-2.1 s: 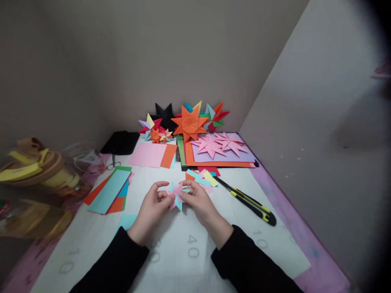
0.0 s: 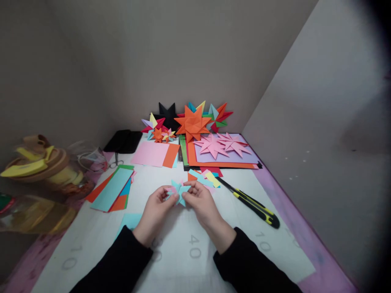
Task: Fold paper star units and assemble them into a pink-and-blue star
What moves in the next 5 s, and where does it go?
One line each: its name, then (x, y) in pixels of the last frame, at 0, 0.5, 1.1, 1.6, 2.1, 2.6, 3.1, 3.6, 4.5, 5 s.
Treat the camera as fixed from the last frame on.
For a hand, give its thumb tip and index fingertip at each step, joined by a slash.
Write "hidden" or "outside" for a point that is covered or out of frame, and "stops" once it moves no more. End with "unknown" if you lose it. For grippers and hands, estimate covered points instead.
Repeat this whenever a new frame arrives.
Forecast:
left hand: (179, 194)/(177, 190) (179, 193)/(177, 196) (181, 198)/(179, 197) (181, 197)/(178, 197) (179, 197)/(179, 199) (180, 195)/(172, 199) (180, 196)/(176, 200) (177, 194)/(177, 197) (176, 199)/(171, 185) (178, 197)/(171, 183)
right hand: (183, 193)/(185, 185) (185, 193)/(187, 188) (185, 191)/(186, 189) (184, 193)/(187, 192) (187, 194)/(184, 196) (187, 189)/(190, 190) (187, 188)/(190, 188) (187, 191)/(185, 182) (183, 198)/(186, 176) (184, 190)/(189, 184)

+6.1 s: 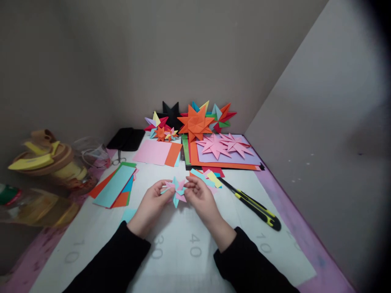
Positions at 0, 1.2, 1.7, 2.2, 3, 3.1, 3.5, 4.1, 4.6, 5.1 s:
left hand: (177, 188)/(176, 185) (179, 197)/(179, 185) (177, 191)/(172, 179) (181, 194)/(174, 181) (179, 193)/(173, 178) (178, 193)/(174, 180) (179, 191)/(173, 181) (179, 192)/(175, 181) (179, 194)/(174, 182) (182, 195)/(176, 184)
right hand: (187, 189)/(187, 179) (182, 197)/(183, 189) (181, 193)/(184, 188) (182, 193)/(182, 190) (183, 191)/(187, 180) (183, 191)/(186, 183) (181, 195)/(185, 193) (183, 192)/(189, 195) (187, 195)/(188, 194) (189, 192)/(189, 188)

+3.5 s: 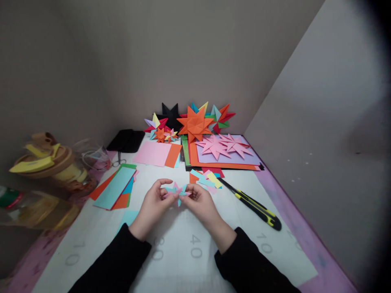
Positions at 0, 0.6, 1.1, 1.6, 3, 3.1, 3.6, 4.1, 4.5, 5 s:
left hand: (180, 192)/(173, 182) (179, 194)/(175, 182) (179, 195)/(174, 183) (182, 196)/(176, 185) (174, 199)/(177, 188) (176, 198)/(178, 187) (181, 197)/(177, 187) (178, 197)/(175, 187) stops
right hand: (181, 196)/(185, 194) (183, 193)/(189, 196) (188, 196)/(189, 195) stops

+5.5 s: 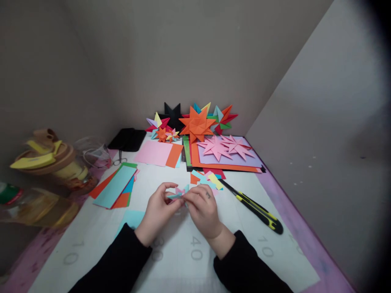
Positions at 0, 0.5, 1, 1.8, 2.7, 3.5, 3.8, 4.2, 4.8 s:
left hand: (182, 199)/(177, 187) (182, 199)/(177, 187) (181, 200)/(176, 188) (183, 203)/(180, 191) (182, 194)/(178, 195) (177, 197)/(175, 191) stops
right hand: (190, 197)/(182, 197) (190, 197)/(181, 197) (189, 197)/(182, 199) (189, 195)/(185, 198) (184, 196)/(189, 182) (188, 199)/(184, 198) (189, 199)/(182, 199) (188, 197)/(184, 198) (188, 196)/(186, 197)

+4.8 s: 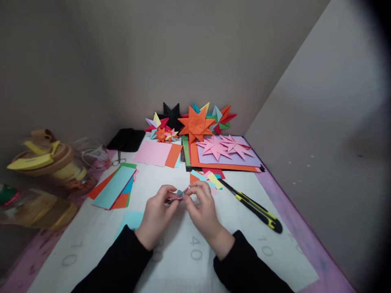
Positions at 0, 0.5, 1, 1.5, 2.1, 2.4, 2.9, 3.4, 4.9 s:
right hand: (188, 196)/(185, 197) (188, 197)/(181, 197) (188, 199)/(180, 200) (189, 199)/(179, 201) (188, 197)/(184, 201) (189, 196)/(183, 196) (188, 196)/(182, 197) (189, 197)/(183, 198) (189, 194)/(189, 188)

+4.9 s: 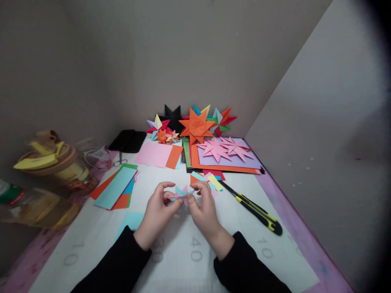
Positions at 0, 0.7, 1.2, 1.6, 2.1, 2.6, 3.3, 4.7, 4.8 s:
left hand: (182, 199)/(175, 186) (177, 192)/(171, 181) (182, 198)/(175, 181) (177, 199)/(174, 182) stops
right hand: (190, 195)/(190, 189) (183, 199)/(187, 184) (188, 196)/(193, 185) (187, 199)/(184, 201) (189, 195)/(184, 198) (191, 195)/(187, 199) (189, 196)/(183, 199) (189, 192)/(189, 200) (188, 192)/(189, 200)

